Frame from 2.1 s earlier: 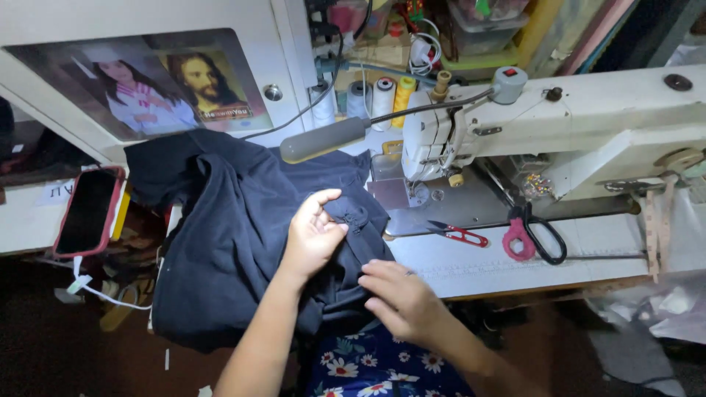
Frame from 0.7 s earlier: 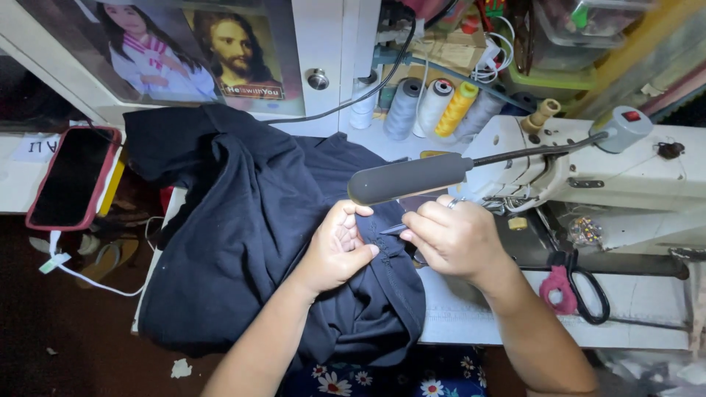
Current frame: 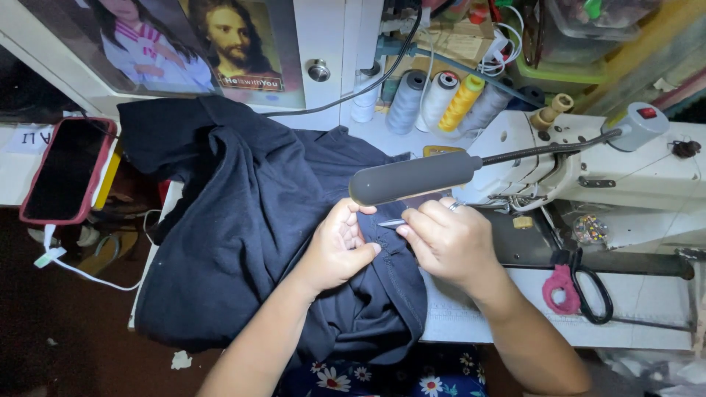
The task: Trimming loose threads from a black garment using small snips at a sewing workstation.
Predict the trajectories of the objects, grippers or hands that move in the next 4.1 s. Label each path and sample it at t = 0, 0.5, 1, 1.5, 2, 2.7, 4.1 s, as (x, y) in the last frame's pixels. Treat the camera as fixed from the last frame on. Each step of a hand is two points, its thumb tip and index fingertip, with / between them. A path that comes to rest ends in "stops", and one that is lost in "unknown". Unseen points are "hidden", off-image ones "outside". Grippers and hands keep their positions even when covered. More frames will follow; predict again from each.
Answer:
left hand: (378, 248)/(374, 209) (377, 246)/(374, 211) (370, 228)/(371, 213) (368, 233)/(366, 214) (367, 230)/(366, 213) (370, 234)/(365, 211) (369, 225)/(371, 216)
right hand: (404, 228)/(404, 219) (401, 227)/(401, 216) (398, 226)/(397, 216) (401, 220)/(399, 211) (403, 220)/(405, 208) (384, 232)/(383, 226) (398, 229)/(402, 223)

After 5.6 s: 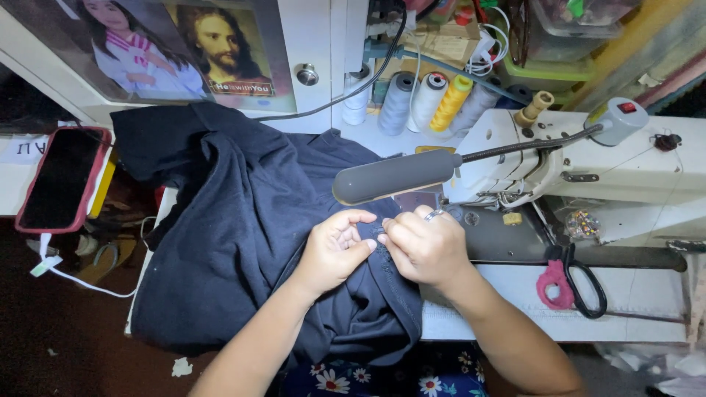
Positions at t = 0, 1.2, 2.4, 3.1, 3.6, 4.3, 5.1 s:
red thread snips: (399, 210) (416, 210) (412, 214) (394, 236) (416, 216) (459, 293) (407, 234)
left hand: (372, 243)/(373, 217) (366, 235)/(366, 215) (366, 238)/(363, 214) (371, 244)/(367, 216) (365, 240)/(361, 215) (369, 246)/(367, 212) (376, 256)/(365, 201)
right hand: (385, 231)/(388, 231) (398, 214)/(400, 221) (398, 217)/(400, 229) (380, 233)/(377, 234) (399, 222)/(401, 234) (446, 310)/(442, 274) (389, 236)/(395, 223)

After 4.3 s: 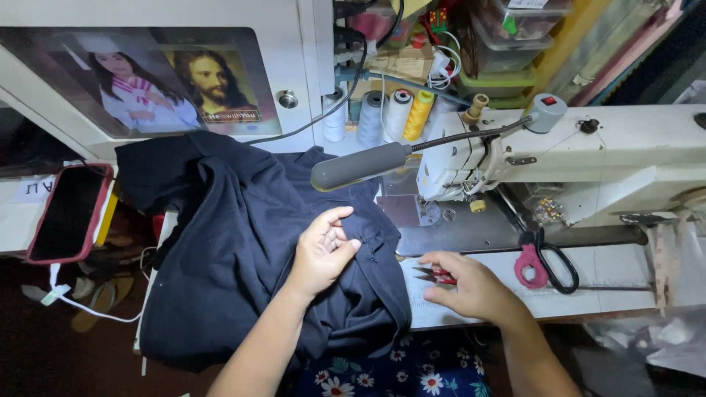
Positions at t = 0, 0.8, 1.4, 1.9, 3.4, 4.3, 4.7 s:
red thread snips: (439, 277) (385, 226) (387, 223) (402, 247) (395, 239) (382, 241) (381, 241)
right hand: (428, 293)/(422, 262) (370, 229)/(374, 218) (371, 226)/(372, 220) (391, 253)/(393, 242) (381, 249)/(383, 234) (369, 252)/(373, 239) (368, 248)/(372, 243)

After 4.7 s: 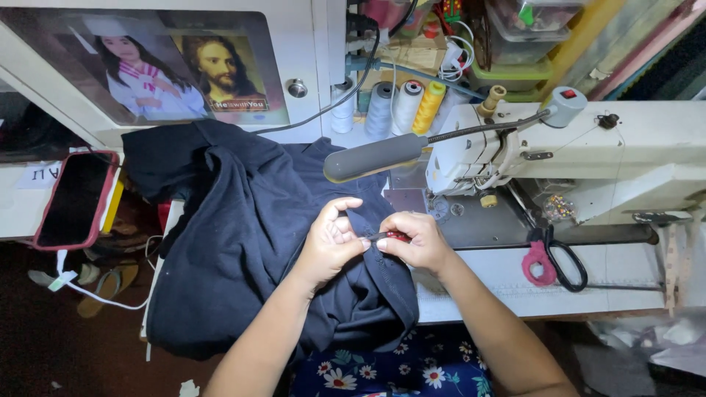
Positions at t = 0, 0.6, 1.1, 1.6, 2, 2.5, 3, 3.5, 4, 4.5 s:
black garment: (270, 237) (275, 240) (277, 242) (276, 243) (275, 244) (278, 244) (276, 246) (281, 247) (279, 242) (326, 223)
red thread snips: (389, 235) (401, 232) (391, 239) (411, 235) (412, 246) (414, 259) (493, 252) (501, 217) (500, 230) (500, 230)
loose black thread scraps: hidden hidden hidden (393, 236) (415, 235) (405, 257) (445, 278) stops
right hand: (376, 242)/(380, 236) (384, 226)/(385, 228) (379, 245)/(381, 233) (400, 228)/(398, 232) (417, 226)/(416, 229) (399, 256)/(398, 254) (482, 251)/(474, 239) (501, 236)/(506, 209) (482, 285)/(478, 266) (484, 309)/(475, 288)

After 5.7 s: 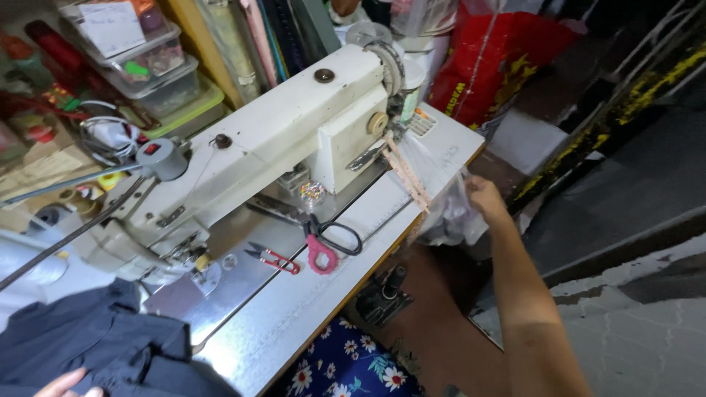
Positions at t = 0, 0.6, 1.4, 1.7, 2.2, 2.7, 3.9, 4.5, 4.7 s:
black garment: (94, 351) outside outside outside outside outside outside outside outside
left hand: outside/(85, 363) (66, 370)/(67, 349) (77, 387)/(79, 372) outside outside (156, 295)/(143, 303) (173, 290)/(171, 275) (172, 293)/(175, 278) (168, 294)/(176, 274)
right hand: (464, 183)/(462, 178) (369, 274)/(357, 252) (168, 377)/(153, 372) (168, 396)/(145, 385) outside (256, 356)/(238, 343) (229, 255)/(230, 248) (215, 262)/(212, 257) (210, 260)/(209, 262)

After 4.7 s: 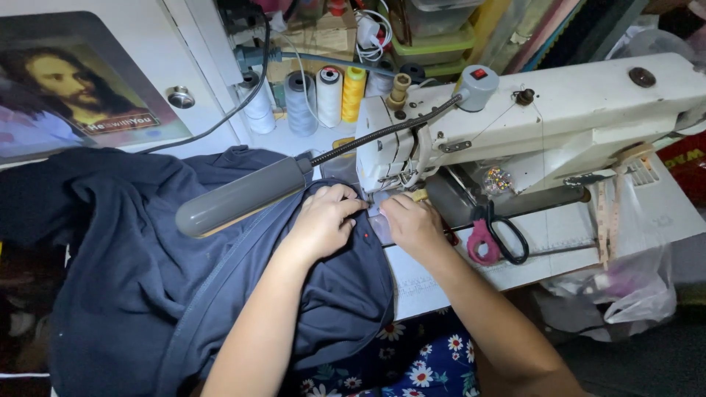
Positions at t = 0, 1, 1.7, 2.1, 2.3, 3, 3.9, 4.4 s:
black garment: (204, 273) (204, 276) (204, 273) (207, 274) (207, 275) (189, 272) (183, 268) (202, 267)
gray gooseneck lamp: (243, 196) (243, 196) (243, 196) (243, 196) (243, 196) (243, 196) (274, 234) (278, 238)
left hand: (351, 223)/(362, 208) (369, 232)/(370, 214) (366, 229)/(366, 214) (350, 223)/(344, 201) (357, 230)/(348, 195) (365, 213)/(356, 179) (361, 223)/(360, 190) (370, 231)/(364, 194)
right hand: (386, 209)/(382, 210) (388, 193)/(389, 185) (374, 176)/(379, 172) (389, 212)/(390, 207) (376, 257)/(368, 231) (379, 313)/(365, 249) (236, 283)/(247, 226) (410, 256)/(400, 249)

